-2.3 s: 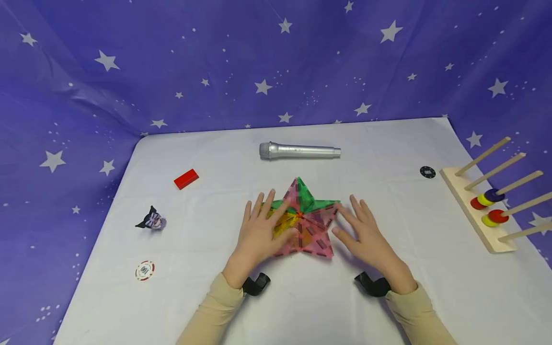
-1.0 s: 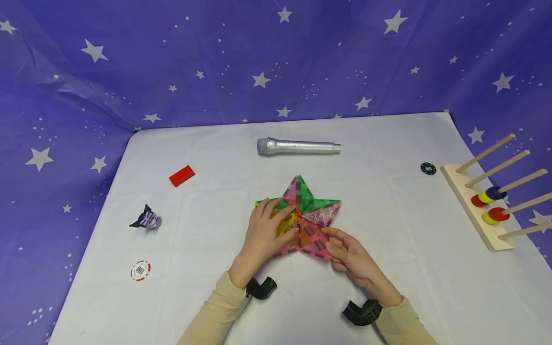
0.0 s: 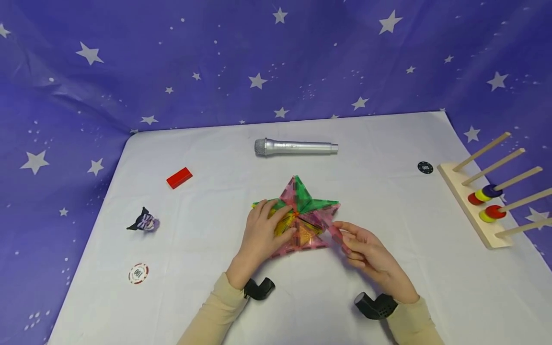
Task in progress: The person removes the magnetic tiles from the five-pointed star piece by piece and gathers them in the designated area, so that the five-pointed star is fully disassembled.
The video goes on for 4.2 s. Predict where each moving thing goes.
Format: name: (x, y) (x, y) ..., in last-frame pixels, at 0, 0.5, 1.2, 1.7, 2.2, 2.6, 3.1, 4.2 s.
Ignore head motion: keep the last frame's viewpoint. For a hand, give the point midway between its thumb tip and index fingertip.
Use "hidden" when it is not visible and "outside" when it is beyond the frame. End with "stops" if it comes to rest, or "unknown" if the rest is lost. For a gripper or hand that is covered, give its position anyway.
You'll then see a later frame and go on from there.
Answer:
pink triangular magnetic tile: (334, 232) (406, 188) (414, 190) stops
pink triangular magnetic tile: (308, 239) (308, 239) (308, 239) (308, 239) (308, 239) (309, 239) (313, 240) (377, 186)
right hand: (338, 234) (410, 192) (420, 189) (413, 189) (331, 234) (314, 248) (310, 251) (379, 188)

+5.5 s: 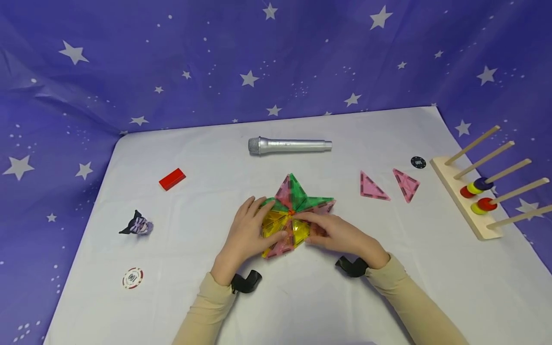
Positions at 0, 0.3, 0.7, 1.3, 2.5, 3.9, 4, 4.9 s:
yellow triangular magnetic tile: (300, 230) (300, 230) (300, 230) (301, 231) (337, 186) (328, 183) stops
right hand: (299, 231) (296, 232) (297, 231) (299, 232) (344, 182) (298, 224) (291, 232) (287, 237)

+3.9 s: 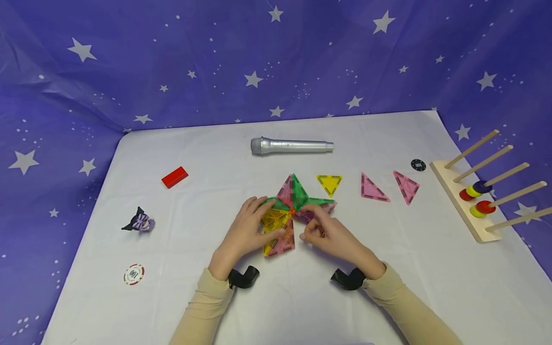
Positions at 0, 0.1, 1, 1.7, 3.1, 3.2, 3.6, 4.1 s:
pink triangular magnetic tile: (285, 242) (285, 242) (285, 240) (287, 243) (419, 225) stops
right hand: (300, 223) (293, 231) (289, 236) (293, 237) (444, 224) (439, 222) (357, 216) (285, 238)

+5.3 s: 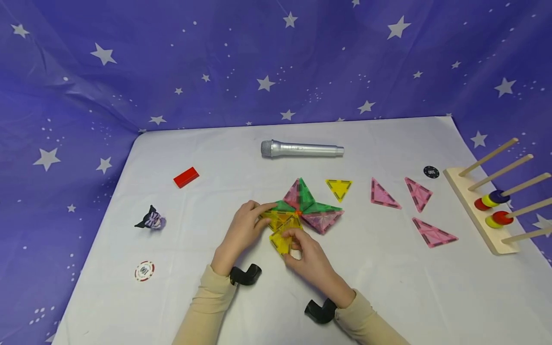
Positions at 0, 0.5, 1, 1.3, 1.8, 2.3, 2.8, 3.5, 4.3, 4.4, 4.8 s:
yellow triangular magnetic tile: (283, 241) (316, 229) (390, 227) stops
yellow triangular magnetic tile: (292, 224) (292, 224) (292, 224) (292, 224) (292, 224) (292, 224) (289, 228) (326, 221) (354, 231) stops
right hand: (282, 248) (318, 239) (392, 234) (392, 231) (375, 227) (303, 243) (290, 241) (333, 232) (362, 237) (360, 238) (327, 221)

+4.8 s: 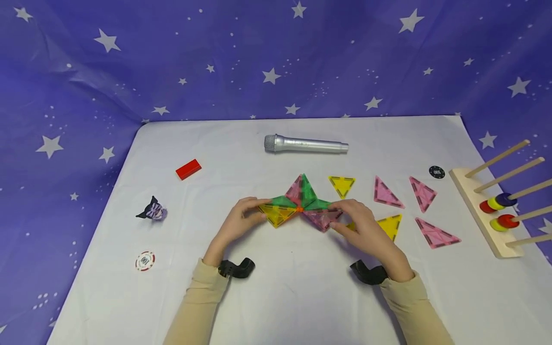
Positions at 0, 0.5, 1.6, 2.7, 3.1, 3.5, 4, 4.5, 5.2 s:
yellow triangular magnetic tile: (278, 215) (277, 213) (271, 226) (273, 179) stops
left hand: (267, 209) (270, 211) (265, 219) (264, 177) (273, 204) (277, 210) (275, 212) (274, 211) (281, 211)
right hand: (329, 219) (295, 211) stops

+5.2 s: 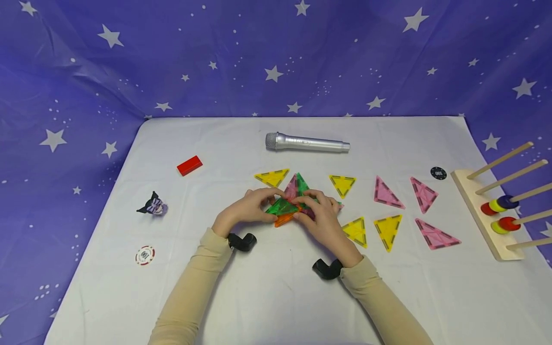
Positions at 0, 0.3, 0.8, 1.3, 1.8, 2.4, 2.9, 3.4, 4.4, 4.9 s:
green triangular magnetic tile: (281, 207) (281, 207) (281, 206) (278, 210) (264, 192) (233, 180) stops
orange triangular magnetic tile: (284, 219) (284, 219) (284, 219) (284, 219) (284, 219) (284, 219) (284, 219) (286, 208) (283, 202) (279, 201)
left hand: (281, 209) (280, 208) (275, 209) (272, 209) (253, 196) (225, 179) (225, 180) (281, 211) (274, 204) (272, 202)

